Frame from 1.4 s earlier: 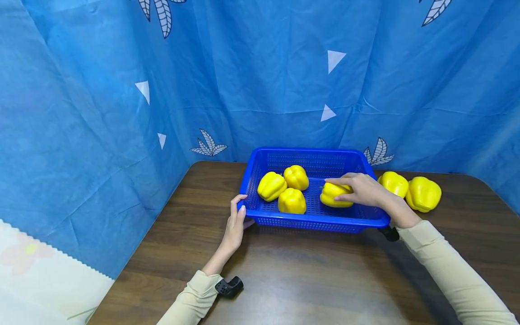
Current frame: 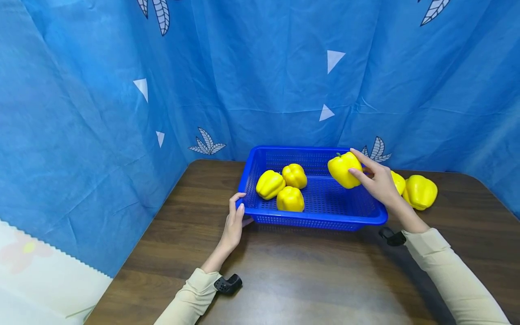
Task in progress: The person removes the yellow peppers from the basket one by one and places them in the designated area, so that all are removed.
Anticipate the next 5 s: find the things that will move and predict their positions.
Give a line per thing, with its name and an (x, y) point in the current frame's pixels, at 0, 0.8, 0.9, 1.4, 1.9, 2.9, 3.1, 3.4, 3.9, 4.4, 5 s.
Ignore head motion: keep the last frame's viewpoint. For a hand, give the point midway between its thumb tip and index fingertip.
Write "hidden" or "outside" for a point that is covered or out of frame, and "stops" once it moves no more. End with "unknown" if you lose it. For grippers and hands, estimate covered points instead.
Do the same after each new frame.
yellow bell pepper: (345, 170) (372, 167) (376, 167) (396, 168) (414, 171) (453, 179) (457, 180) (462, 185) (459, 193) (458, 197) (456, 198)
right hand: (354, 160) (385, 156) (390, 156) (412, 159) (434, 163) (481, 177) (483, 179) (488, 183) (490, 189) (487, 194) (483, 192)

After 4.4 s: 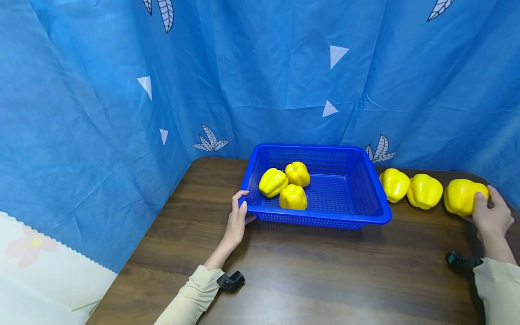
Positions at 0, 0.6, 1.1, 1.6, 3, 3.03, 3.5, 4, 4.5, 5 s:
right hand: (496, 194) (492, 192) (493, 196) (489, 196) (488, 198) (488, 197) (488, 191) (474, 182) (445, 173) (419, 168)

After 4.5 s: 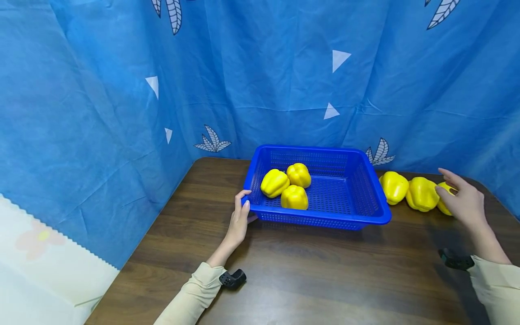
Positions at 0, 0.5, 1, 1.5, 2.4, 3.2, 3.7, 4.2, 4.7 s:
yellow bell pepper: (294, 199) (294, 199) (294, 199) (294, 199) (294, 199) (294, 197) (295, 198) (312, 201) (322, 205)
right hand: (443, 175) (418, 170) (387, 170) (354, 174) (310, 184) (288, 192) (289, 193) (308, 197) (321, 204)

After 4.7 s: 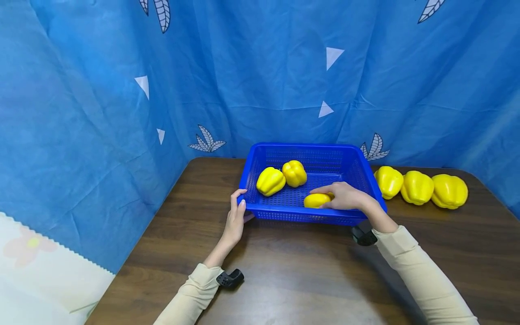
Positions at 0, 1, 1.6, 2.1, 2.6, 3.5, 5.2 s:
yellow bell pepper: (318, 202) (329, 181) (344, 172) (365, 172) (389, 174) (402, 192) (396, 207)
right hand: (317, 201) (330, 177) (352, 169) (376, 170) (401, 174) (415, 190) (406, 202)

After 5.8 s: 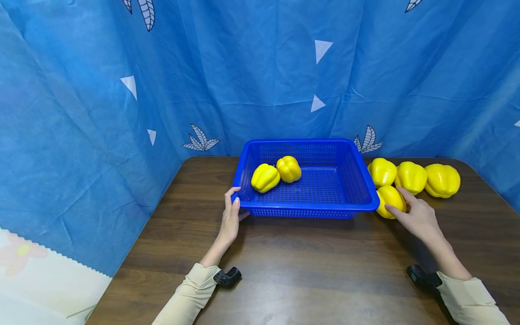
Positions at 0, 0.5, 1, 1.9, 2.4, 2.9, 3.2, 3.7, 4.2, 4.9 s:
right hand: (397, 197) (391, 199) (392, 201) (392, 200) (396, 199) (399, 190) (395, 181) (385, 162) (368, 145) (337, 137)

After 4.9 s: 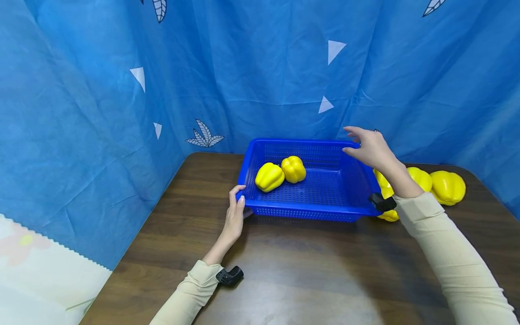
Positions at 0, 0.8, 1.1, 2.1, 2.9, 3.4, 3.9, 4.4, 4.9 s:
yellow bell pepper: (293, 169) (293, 169) (293, 169) (293, 169) (299, 169) (305, 169) (310, 168) (316, 159) (324, 158)
right hand: (346, 139) (318, 145) (310, 148) (287, 161) (294, 164) (305, 167) (309, 163) (317, 155) (325, 153)

